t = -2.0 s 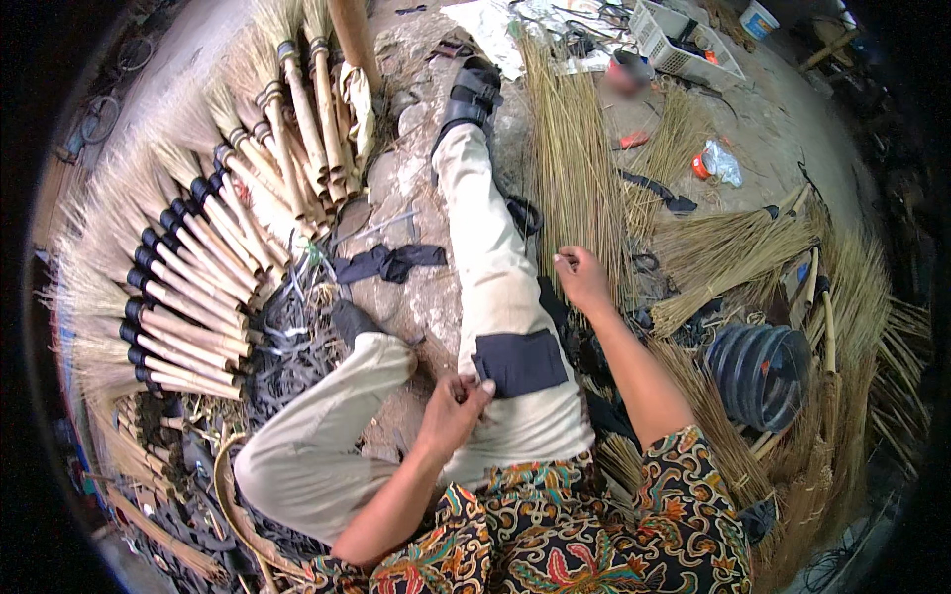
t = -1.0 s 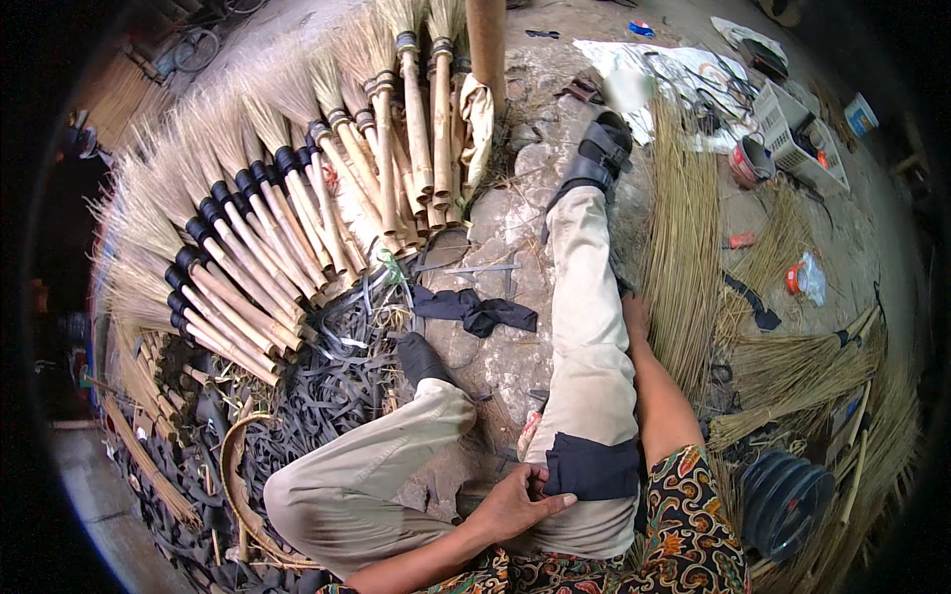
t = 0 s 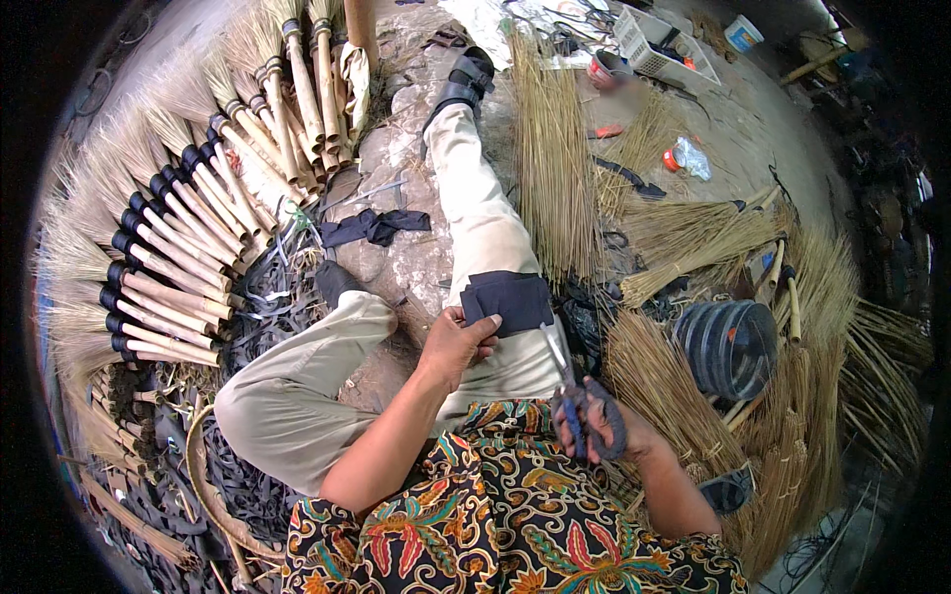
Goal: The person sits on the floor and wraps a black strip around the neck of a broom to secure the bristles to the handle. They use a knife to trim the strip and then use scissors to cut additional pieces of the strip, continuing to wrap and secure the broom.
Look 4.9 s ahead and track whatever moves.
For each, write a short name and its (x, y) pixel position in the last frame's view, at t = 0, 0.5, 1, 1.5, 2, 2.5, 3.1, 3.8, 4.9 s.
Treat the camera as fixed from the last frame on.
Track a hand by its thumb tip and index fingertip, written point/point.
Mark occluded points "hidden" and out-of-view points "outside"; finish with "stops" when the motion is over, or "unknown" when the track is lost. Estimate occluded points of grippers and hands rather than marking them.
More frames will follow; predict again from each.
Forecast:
large scissors with blue wrapped handles: (574, 395) (545, 380) (552, 369) (562, 384) (567, 397) (568, 405) (553, 406) (540, 391) (599, 228)
black cloth piece: (507, 301) (508, 301) (508, 285) (501, 270) (496, 286) (491, 313) (486, 332) (487, 340) (463, 345)
left hand: (498, 318)/(487, 319) (502, 320)/(491, 316) (501, 307)/(499, 296) (521, 310)/(517, 286) (528, 340)/(522, 311) (525, 386)/(520, 348) (516, 415)/(511, 367) (507, 417)/(478, 351) (446, 363)/(453, 316)
right hand: (595, 395)/(562, 411) (555, 380)/(534, 405) (555, 390)/(535, 386) (610, 432)/(531, 394) (607, 433)/(529, 403) (584, 455)/(533, 406) (550, 437)/(528, 405) (549, 437)/(517, 396) (614, 250)/(560, 242)

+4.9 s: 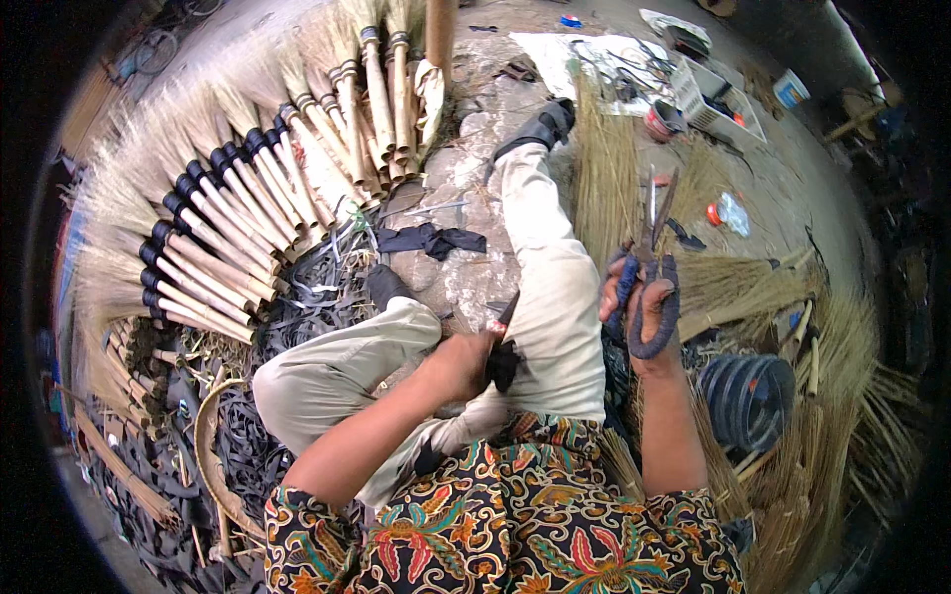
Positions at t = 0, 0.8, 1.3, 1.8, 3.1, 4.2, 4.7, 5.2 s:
large scissors with blue wrapped handles: (649, 267) (611, 291) (546, 183) (552, 163) (575, 130) (783, 301) (633, 490) (626, 313)
black cloth piece: (502, 364) (475, 287) stops
long black cloth strip: (429, 239) (415, 228) (461, 171) (480, 200) (486, 183) (714, 326) (567, 446) (555, 346)
left hand: (487, 377)/(500, 335) (475, 243)/(472, 236) (459, 162)/(452, 168) (471, 162)/(471, 174) (474, 98)/(471, 108) (658, 333)/(644, 312) (532, 550)/(529, 535) (552, 284)/(540, 286)
right hand: (661, 288)/(612, 276) (579, 304)/(595, 293) (499, 202)/(527, 190) (496, 187)/(527, 164) (541, 150)/(567, 138) (736, 313)/(751, 286) (604, 526)/(613, 490) (600, 320)/(617, 305)

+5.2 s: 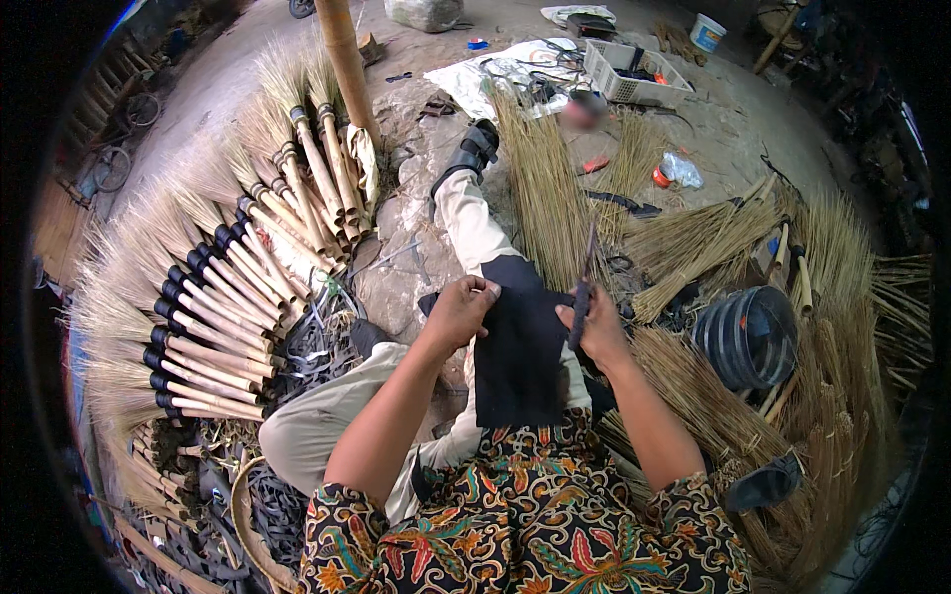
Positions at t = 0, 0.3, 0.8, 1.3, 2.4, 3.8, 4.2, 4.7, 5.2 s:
large scissors with blue wrapped handles: (581, 294) (568, 267) (589, 337) (536, 396) (587, 374) (571, 362) (581, 325) (583, 289) (573, 377)
long black cloth strip: (519, 345) (518, 331) (520, 330) (516, 322) (523, 344) (522, 325) (522, 317) stops
left hand: (498, 289)/(492, 295) (494, 260)/(487, 269) (486, 358)/(483, 345) (491, 408)/(494, 390) (505, 385)/(499, 377) (504, 380)/(504, 365) (495, 338)/(490, 331) (491, 314)/(481, 331) (511, 317)/(501, 324)
right hand: (557, 308)/(571, 290) (548, 274)/(562, 266) (573, 343)/(585, 326) (552, 408)/(554, 383) (574, 382)/(583, 357) (570, 379)/(571, 351) (569, 330)/(579, 309) (563, 302)/(580, 285) (567, 389)/(563, 403)

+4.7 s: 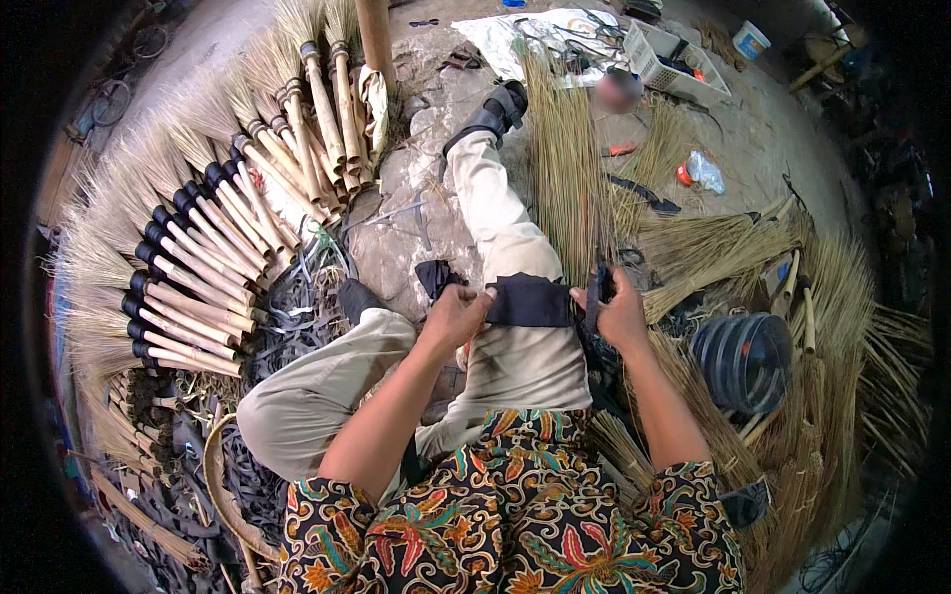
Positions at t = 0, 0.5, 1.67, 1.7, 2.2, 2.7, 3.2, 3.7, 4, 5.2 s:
large scissors with blue wrapped handles: (597, 285) (576, 381) (562, 366) (562, 363) (569, 383) (569, 398) (551, 410) (545, 421) (535, 437) (627, 273)
long black cloth strip: (529, 301) (522, 299) (522, 278) (522, 276) (513, 267) (504, 300) (484, 330) (492, 365) (492, 372) (435, 258)
left hand: (496, 295)/(482, 311) (518, 303)/(504, 308) (504, 287)/(507, 284) (496, 281)/(505, 279) (531, 313)/(532, 278) (533, 360)/(533, 328) (507, 409)/(512, 371) (505, 442)/(507, 415) (486, 456)/(489, 426) (380, 272)/(374, 232)
right hand: (574, 294)/(594, 279) (570, 394)/(562, 405) (572, 384)/(539, 383) (580, 390)/(539, 385) (621, 435)/(537, 395) (615, 457)/(534, 413) (560, 436)/(527, 421) (538, 440)/(523, 422) (525, 493)/(522, 431) (618, 277)/(624, 287)

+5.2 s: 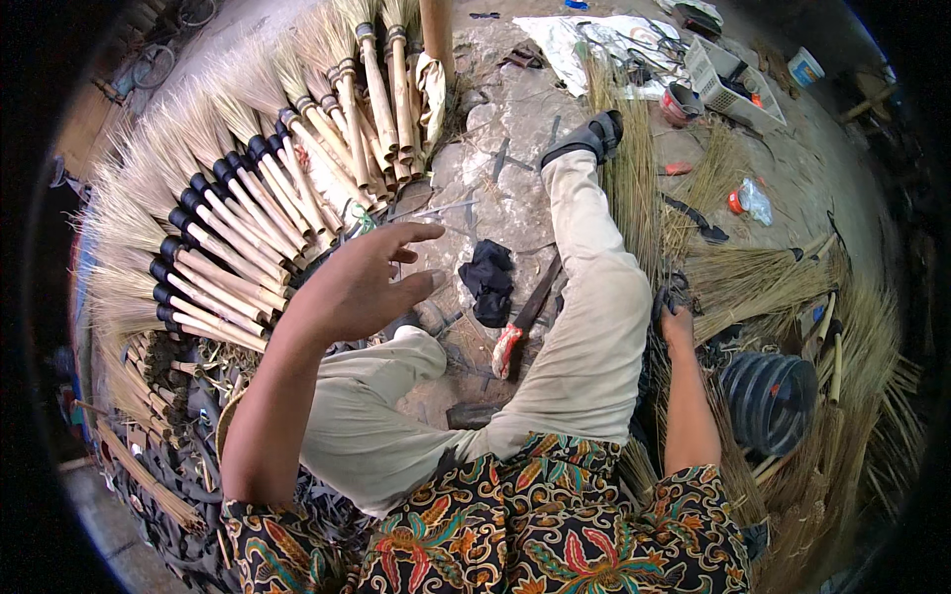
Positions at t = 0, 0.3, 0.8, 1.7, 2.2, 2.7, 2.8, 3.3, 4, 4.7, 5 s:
long black cloth strip: (487, 264) (487, 264) (476, 262) (453, 191) (390, 171) (380, 179) (394, 170) (402, 204) (342, 233) (380, 249) (372, 245)
left hand: (434, 280)/(430, 235) (396, 242)/(394, 208) (367, 246)/(366, 212) (392, 215)/(394, 198) (439, 237)/(438, 207) (352, 187)/(364, 190) (339, 184)/(353, 182) (322, 175)/(329, 170) (344, 174)/(354, 172) (379, 191)/(386, 185) (366, 176)/(384, 187)
right hand: (661, 301)/(665, 311) (658, 242)/(662, 240) (501, 258)/(498, 252) (519, 131)/(521, 130) outside (608, 50)/(605, 46) (614, 70)/(611, 65) (580, 171)/(583, 162) (404, 229)/(401, 214) (430, 220)/(419, 224) (431, 244)/(425, 244)

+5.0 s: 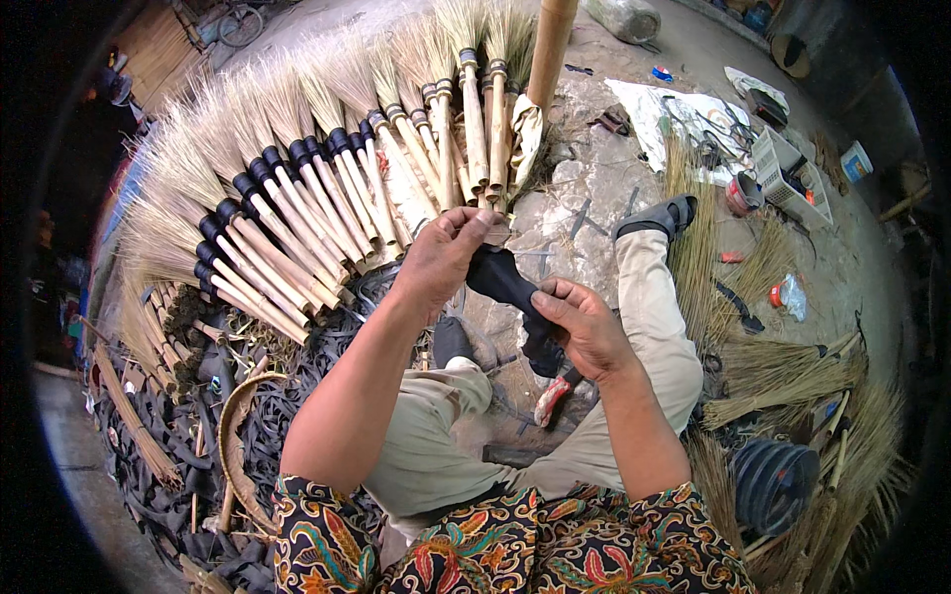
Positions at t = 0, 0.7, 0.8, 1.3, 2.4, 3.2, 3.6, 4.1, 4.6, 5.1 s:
long black cloth strip: (510, 285) (572, 305) (572, 311) (567, 310) (660, 370) (547, 335) (517, 334) (494, 329) (496, 338) (494, 338)
straw broom with bamboo handle: (443, 95) (443, 95) (446, 92) (440, 83) (573, 238) (485, 314) (485, 331) (477, 336) stops
left hand: (491, 211)/(499, 226) (430, 212)/(419, 225) (443, 221)/(424, 229) (426, 176)/(422, 192) (532, 235)/(550, 201) (484, 338)/(464, 306) (479, 364)/(462, 324) stops
right hand: (540, 293)/(531, 291) (591, 301)/(588, 300) (587, 308)/(584, 307) (584, 312)/(581, 312) (736, 334)/(725, 326) (562, 337)/(556, 334) (517, 311)/(513, 314) (507, 328)/(504, 330) (514, 342)/(513, 341) (509, 365)/(511, 365)

